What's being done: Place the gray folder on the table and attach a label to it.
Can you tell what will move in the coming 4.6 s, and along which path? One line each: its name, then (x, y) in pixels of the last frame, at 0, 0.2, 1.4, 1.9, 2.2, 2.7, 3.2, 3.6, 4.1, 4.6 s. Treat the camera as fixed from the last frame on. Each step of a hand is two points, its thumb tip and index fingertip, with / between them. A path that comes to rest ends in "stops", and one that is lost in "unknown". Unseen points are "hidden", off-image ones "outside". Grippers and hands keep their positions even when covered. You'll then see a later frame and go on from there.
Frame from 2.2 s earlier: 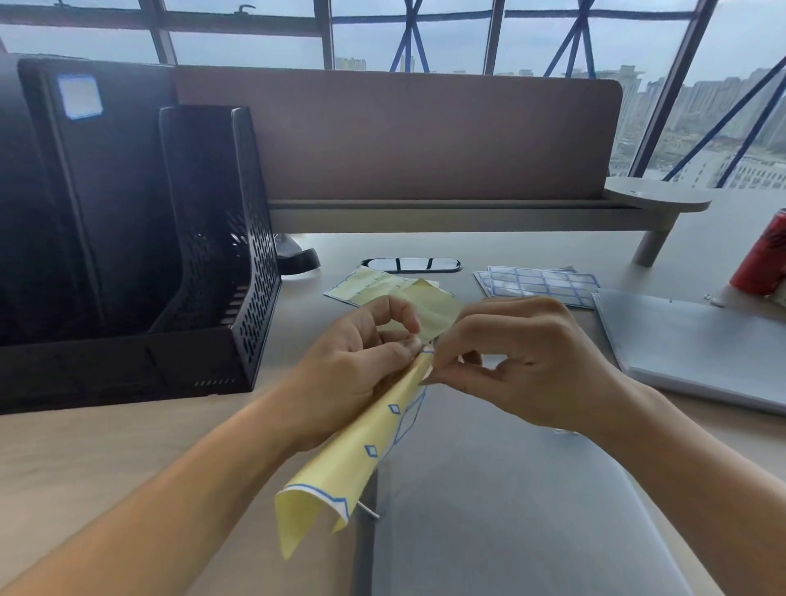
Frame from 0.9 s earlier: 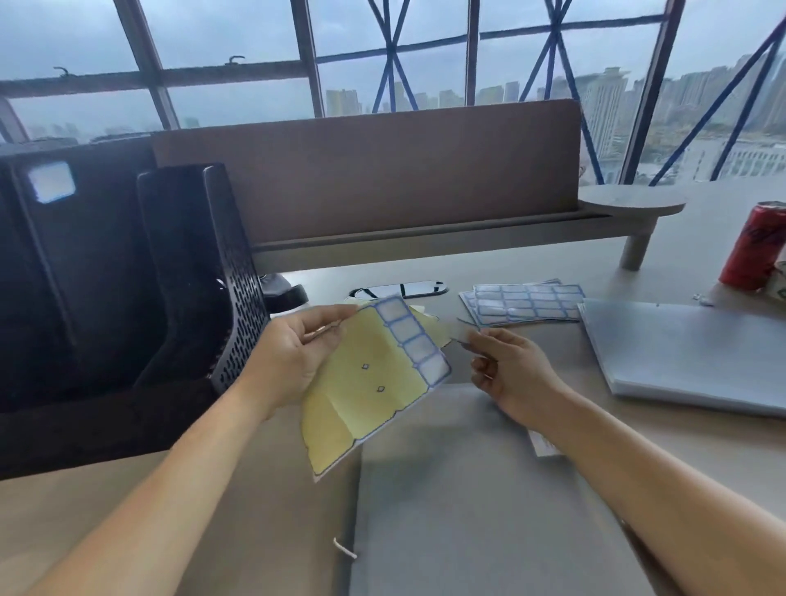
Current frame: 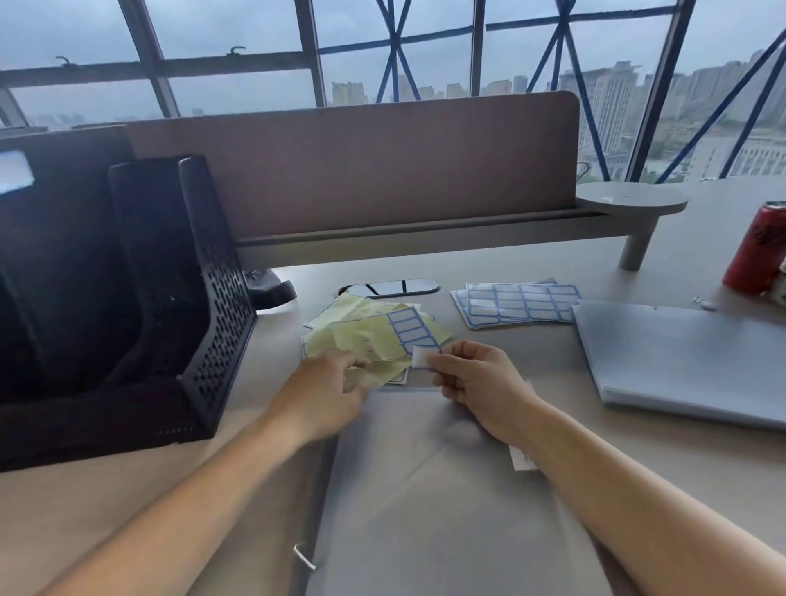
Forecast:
gray translucent A4 folder: (448, 504) (448, 504) (458, 516) (428, 515) (413, 486) (413, 484) (414, 481) (413, 482) (419, 489) (420, 492)
blue-bordered white label: (425, 358) (422, 362) (420, 365) (362, 377) (358, 383) (356, 388) (359, 391) (361, 394) stops
left hand: (370, 376)/(373, 364) (370, 405)/(375, 377) (376, 397)/(383, 383) (364, 407)/(369, 377) (350, 402)/(371, 379) (347, 387)/(366, 373) (347, 390)/(366, 373) (349, 384)/(365, 373) (354, 383)/(378, 399) (352, 385)/(372, 400)
right hand: (424, 360)/(440, 359) (420, 363)/(438, 361) (413, 364)/(409, 363) (349, 381)/(361, 385) (358, 380)/(351, 386) (349, 386)/(352, 390) (355, 389)/(371, 387) (348, 389)/(369, 388) (352, 391)/(370, 387) (371, 394)/(382, 400)

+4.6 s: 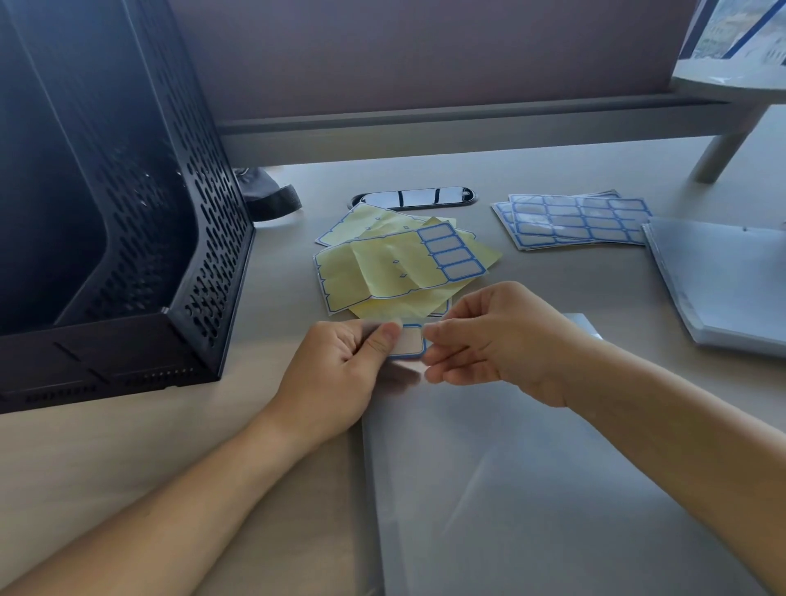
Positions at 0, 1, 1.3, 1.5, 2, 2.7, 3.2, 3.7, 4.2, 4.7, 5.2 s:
gray translucent A4 folder: (522, 477) (522, 479) (523, 483) (525, 486) (526, 484) (526, 483) (533, 485) (525, 487) (550, 475) (570, 417) (518, 314)
blue-bordered white label: (404, 340) (400, 343) (402, 346) (403, 348) (403, 342) (407, 343) (402, 337) (401, 329) (365, 307) (456, 241) (398, 50)
left hand: (394, 322)/(418, 340) (407, 332)/(422, 334) (389, 314)/(420, 343) (394, 314)/(422, 353) (403, 332)/(433, 348) (397, 328)/(421, 361) (399, 335)/(422, 333) (395, 322)/(419, 334) (363, 302)/(376, 328) (436, 359)/(381, 289) (394, 287)/(372, 181)
right hand: (420, 335)/(436, 343) (407, 321)/(428, 314) (404, 323)/(430, 341) (397, 351)/(434, 354) (403, 331)/(439, 341) (405, 320)/(441, 338) (403, 334)/(436, 337) (408, 320)/(427, 307) (586, 333)/(579, 277) (678, 307)/(657, 279) (583, 248)/(621, 169)

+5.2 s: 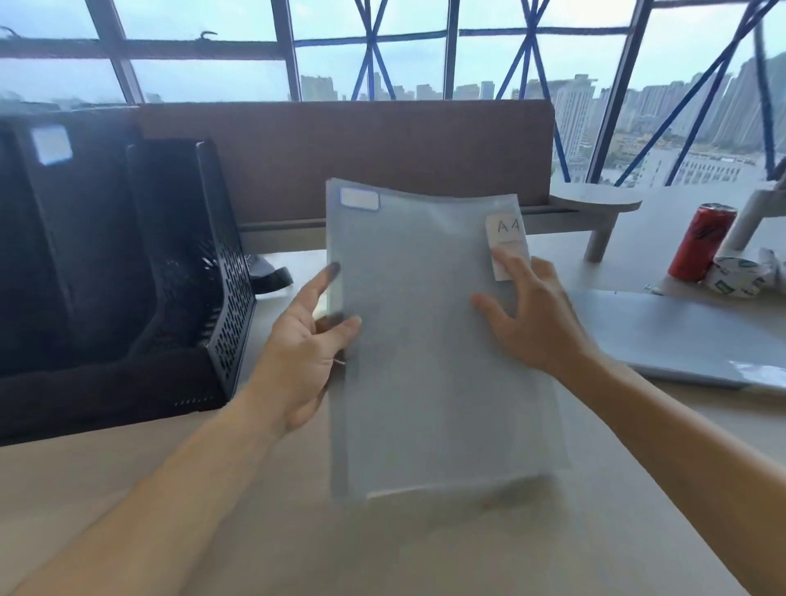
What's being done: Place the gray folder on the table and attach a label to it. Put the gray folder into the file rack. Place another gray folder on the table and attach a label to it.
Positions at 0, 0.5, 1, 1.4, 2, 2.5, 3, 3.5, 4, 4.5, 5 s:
gray translucent A4 folder: (436, 338) (276, 204) (100, 67) (160, 95) (165, 216) (197, 229) stops
gray translucent A4 folder: (682, 335) (682, 335) (682, 335) (682, 335) (682, 335) (682, 335) (682, 335) (663, 361) (609, 362) (576, 354) (427, 414)
left hand: (359, 321)/(345, 262) (213, 207)/(148, 96) outside (95, 215)/(39, 101) (151, 293)/(98, 233) (216, 293)/(220, 296) (625, 393)/(621, 389) (651, 396)/(633, 396) (590, 413)/(595, 384) (528, 353)/(563, 351) (342, 416)/(373, 395)
right hand: (473, 299)/(492, 254) (223, 143)/(240, 124) outside (66, 54)/(43, 53) (45, 200)/(95, 177) (219, 260)/(222, 279) (680, 373)/(699, 349) (725, 421)/(716, 405) (738, 391)/(751, 369) (739, 347)/(715, 366) (465, 363)/(480, 378)

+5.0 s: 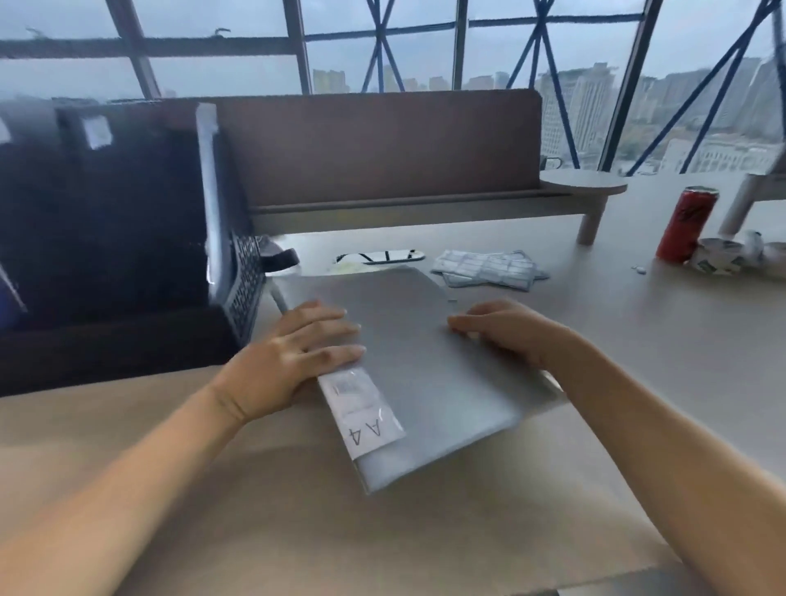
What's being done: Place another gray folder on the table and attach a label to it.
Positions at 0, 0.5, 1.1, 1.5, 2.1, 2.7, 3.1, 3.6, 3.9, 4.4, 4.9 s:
gray translucent A4 folder: (411, 369) (403, 373) (384, 427) (375, 432) (394, 455) (385, 435) (370, 395) (376, 384) (418, 369) (403, 406) (392, 421)
yellow label backing sheet: (362, 291) (362, 291) (362, 291) (362, 291) (358, 291) (348, 289) (333, 270) (333, 270) (333, 270) (333, 270) (329, 293)
left hand: (335, 363)/(362, 344) (286, 355)/(325, 333) (312, 335)/(308, 344) (291, 324)/(275, 360) (300, 328)/(272, 368) (278, 322)/(271, 367) (255, 296)/(270, 334) (265, 275)/(275, 309) (324, 265)/(329, 273) (334, 335)/(362, 329) (313, 348)/(286, 380)
right hand: (444, 322)/(458, 337) (436, 338)/(452, 342) (429, 331)/(449, 346) (418, 302)/(432, 314) (382, 308)/(400, 288) (404, 292)/(397, 287) (401, 297)/(404, 318) (423, 291)/(417, 302) (432, 218)/(428, 246) (342, 333)/(328, 317) (364, 294)/(363, 278)

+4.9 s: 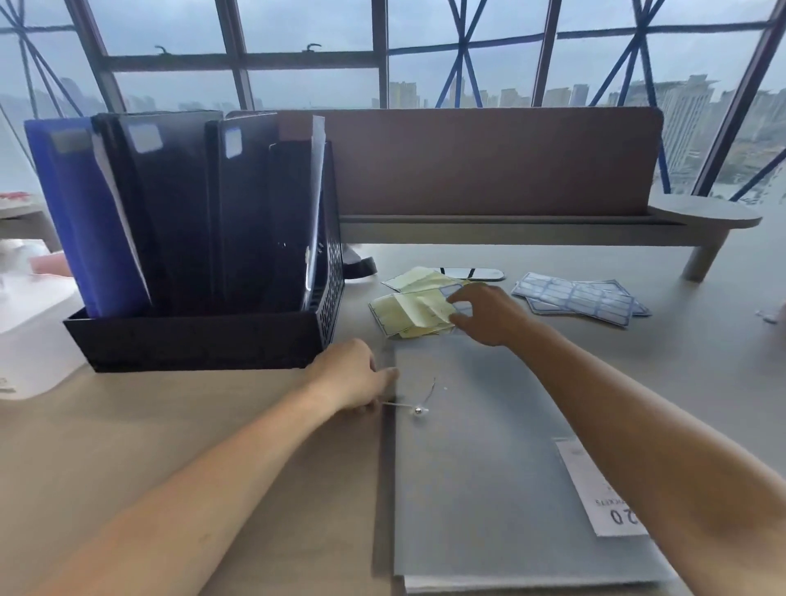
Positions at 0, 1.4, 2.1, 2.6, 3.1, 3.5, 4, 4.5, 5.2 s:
yellow label backing sheet: (418, 310) (419, 330) (442, 402) (442, 433) (464, 462) (456, 472) (455, 476) (453, 457) (455, 465)
blue-bordered white label: hidden hidden (444, 311) (430, 340) (443, 355) (453, 380) (457, 376) (452, 351) (447, 359)
left hand: (399, 365)/(369, 394) (392, 348)/(381, 327) (413, 364)/(405, 312) (421, 366)/(420, 359) (435, 376)/(446, 378) (442, 382)/(453, 385) (440, 382)/(454, 382) (433, 372)/(447, 372) (445, 379)/(457, 380)
right hand: (449, 314)/(448, 296) (478, 314)/(470, 306) (513, 334)/(517, 319) (510, 353)/(501, 344) (456, 380)/(446, 361) (455, 380)/(449, 379) (467, 373)/(460, 385) (457, 369)/(465, 367) (441, 395)/(451, 372)

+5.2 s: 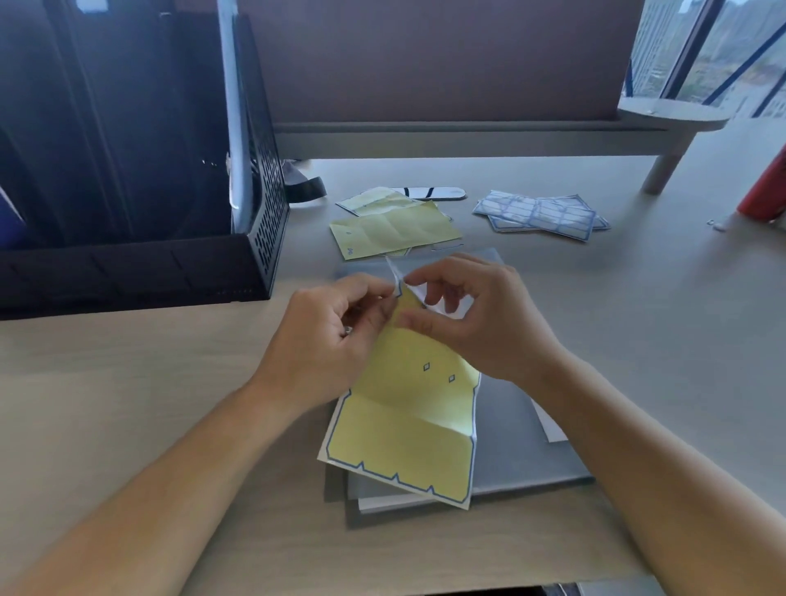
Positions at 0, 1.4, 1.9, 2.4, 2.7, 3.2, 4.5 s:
yellow label backing sheet: (408, 387) (404, 339) (399, 295) (402, 185) (413, 213) (400, 223) (400, 223)
blue-bordered white label: (399, 275) (416, 271) (438, 263) (461, 264) (458, 269) (456, 273) (473, 266)
left hand: (397, 297)/(410, 298) (343, 282)/(351, 284) (337, 272)/(337, 261) (360, 202)/(357, 194) (362, 217)/(360, 212) (347, 274)/(347, 248) (339, 277)/(348, 264)
right hand: (393, 315)/(404, 290) (440, 276)/(435, 277) (455, 267)/(453, 270) (478, 271)/(474, 269) (471, 274)/(470, 273) (468, 277)/(465, 263) (478, 275)/(478, 256)

